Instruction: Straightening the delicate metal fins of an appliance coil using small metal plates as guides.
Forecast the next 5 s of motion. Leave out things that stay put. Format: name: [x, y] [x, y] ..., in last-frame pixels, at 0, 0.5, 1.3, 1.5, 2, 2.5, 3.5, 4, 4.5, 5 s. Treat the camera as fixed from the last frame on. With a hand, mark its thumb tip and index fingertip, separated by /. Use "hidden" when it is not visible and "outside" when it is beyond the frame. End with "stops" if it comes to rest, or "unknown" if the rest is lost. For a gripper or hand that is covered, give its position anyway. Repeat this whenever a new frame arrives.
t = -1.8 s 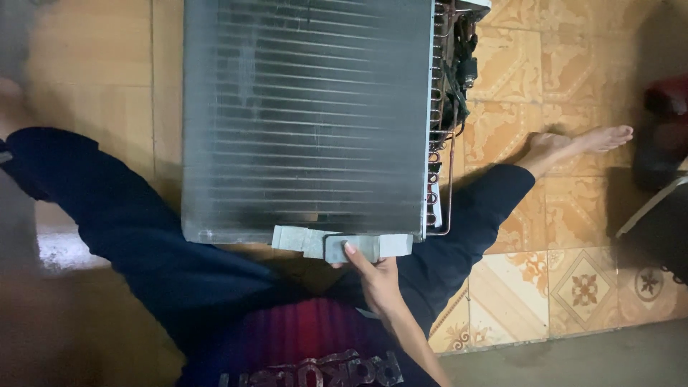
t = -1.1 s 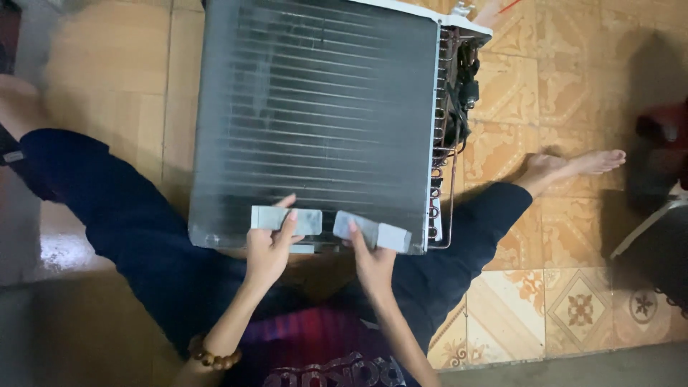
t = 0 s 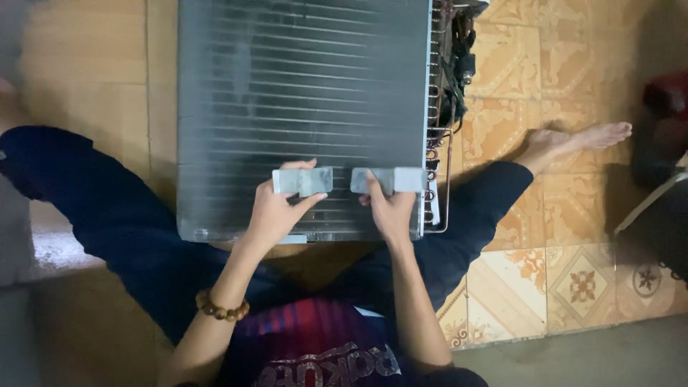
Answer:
bent gray metal plate: [302, 181] [316, 166] [320, 167] [319, 167] [321, 165] stops
bent gray metal plate: [387, 181] [373, 166] [369, 166] stops
left hand: [322, 196]/[314, 164] [328, 186]/[323, 156] [330, 185]/[327, 154] [330, 185]/[327, 154] [331, 186]/[327, 155] [330, 188]/[331, 159] [336, 181]/[331, 153] stops
right hand: [372, 175]/[372, 174] [358, 167]/[362, 165] [355, 166]/[360, 161] [355, 166]/[361, 162] [354, 167]/[358, 166] [353, 161]/[354, 182] [353, 165]/[355, 161] [352, 165]/[356, 162] [353, 163]/[354, 168] [352, 164]/[352, 168]

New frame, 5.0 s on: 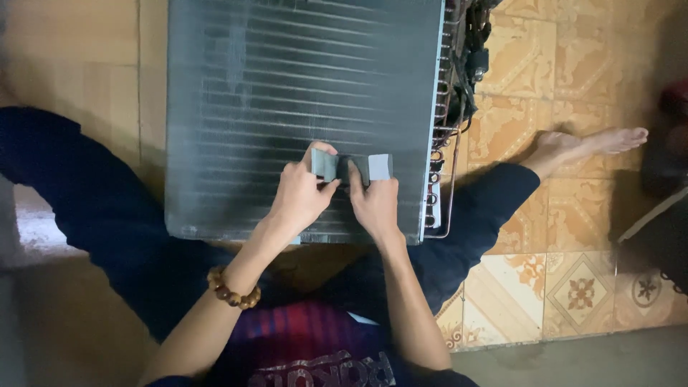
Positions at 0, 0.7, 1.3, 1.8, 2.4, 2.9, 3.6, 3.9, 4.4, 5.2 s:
bent gray metal plate: [325, 164] [339, 170] [341, 166] [299, 163] [306, 182] [336, 206] [365, 229] [352, 238] [303, 260] [307, 263]
bent gray metal plate: [369, 168] [364, 171] [369, 166] [383, 181] [391, 193] [464, 220] [454, 257] [433, 260] [395, 270] [374, 271]
left hand: [338, 184]/[332, 152] [341, 184]/[343, 154] [340, 182]/[344, 152] [320, 172]/[313, 149] [326, 190]/[320, 171] [358, 215]/[349, 194] [386, 237]/[379, 218] [371, 244]/[367, 228] [325, 260]/[320, 246] [326, 260]/[321, 246]
right hand: [354, 165]/[354, 169] [348, 166]/[352, 184] [351, 163]/[351, 177] [366, 180]/[366, 173] [371, 187]/[375, 181] [449, 198]/[452, 210] [442, 239]/[438, 229] [415, 244]/[409, 238] [369, 260]/[377, 246] [357, 258]/[359, 266]

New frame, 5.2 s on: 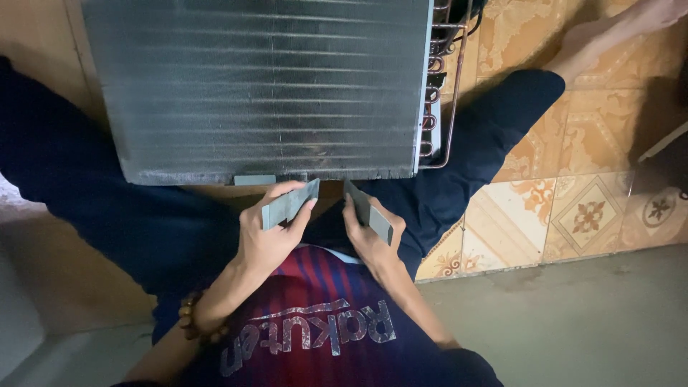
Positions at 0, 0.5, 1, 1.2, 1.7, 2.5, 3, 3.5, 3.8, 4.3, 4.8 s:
right hand: [349, 196]/[351, 206] [347, 192]/[350, 220] [351, 188]/[348, 206] [351, 189]/[347, 208] [352, 193]/[349, 216] [352, 191]/[350, 214] [351, 191]/[350, 218] [356, 188]/[356, 218] [355, 192]/[354, 218] [353, 191]/[352, 216] [349, 192]/[349, 221]

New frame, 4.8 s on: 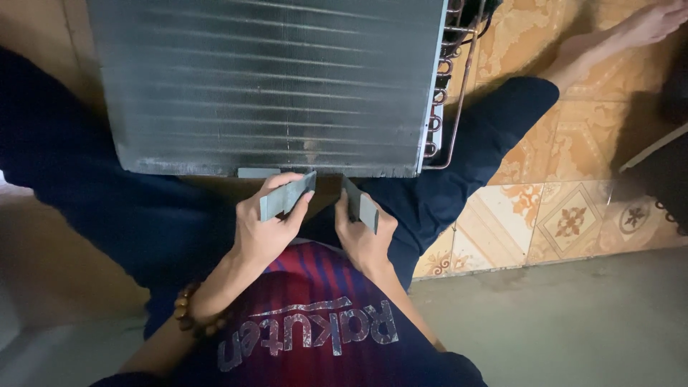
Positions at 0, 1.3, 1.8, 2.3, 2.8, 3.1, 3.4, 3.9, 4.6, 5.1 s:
bent gray metal plate: [360, 204] [356, 203] [357, 199] [349, 194] [346, 209] [345, 200] [338, 193] [327, 202] [334, 196] [348, 206]
right hand: [346, 188]/[346, 217] [343, 188]/[343, 220] [340, 188]/[342, 203] [336, 183]/[334, 197] [330, 196]/[338, 225] [325, 184]/[331, 213] [323, 181]/[325, 211] [312, 193]/[318, 213] [321, 182]/[324, 210] [336, 196]/[340, 226]

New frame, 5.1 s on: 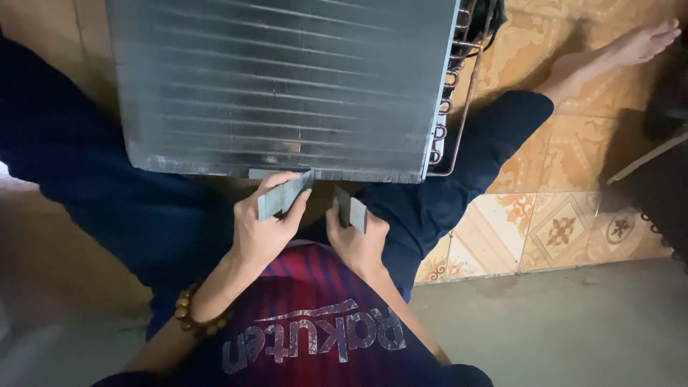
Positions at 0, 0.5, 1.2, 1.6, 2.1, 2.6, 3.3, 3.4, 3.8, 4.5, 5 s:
bent gray metal plate: [350, 210] [347, 207] [343, 204] [364, 206] [335, 202] [352, 205] [361, 206] [362, 207] [366, 207] [358, 202] [366, 205]
right hand: [340, 200]/[343, 229] [333, 192]/[339, 229] [330, 193]/[335, 218] [351, 191]/[358, 224] [323, 193]/[330, 216] [339, 194]/[339, 197] [349, 194]/[348, 195] [349, 195]/[350, 195] [353, 195]/[353, 196] [348, 192]/[351, 222] [356, 193]/[357, 222]

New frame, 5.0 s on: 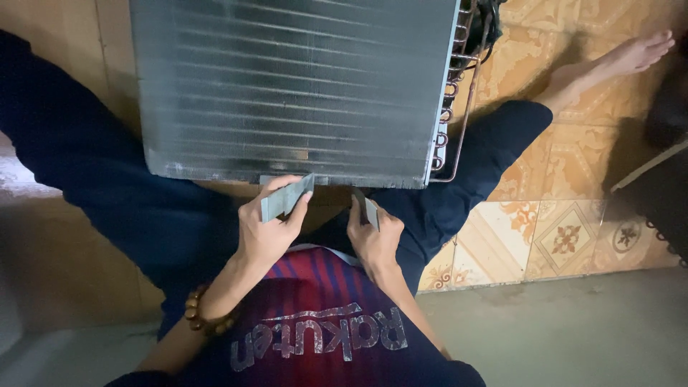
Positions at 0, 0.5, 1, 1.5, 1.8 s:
bent gray metal plate: [367, 209] [340, 208] [357, 207] [378, 204] [369, 211]
right hand: [357, 197]/[359, 226] [328, 199]/[330, 212] [346, 196]/[344, 198] [366, 192]/[368, 212] [356, 201]/[361, 223]

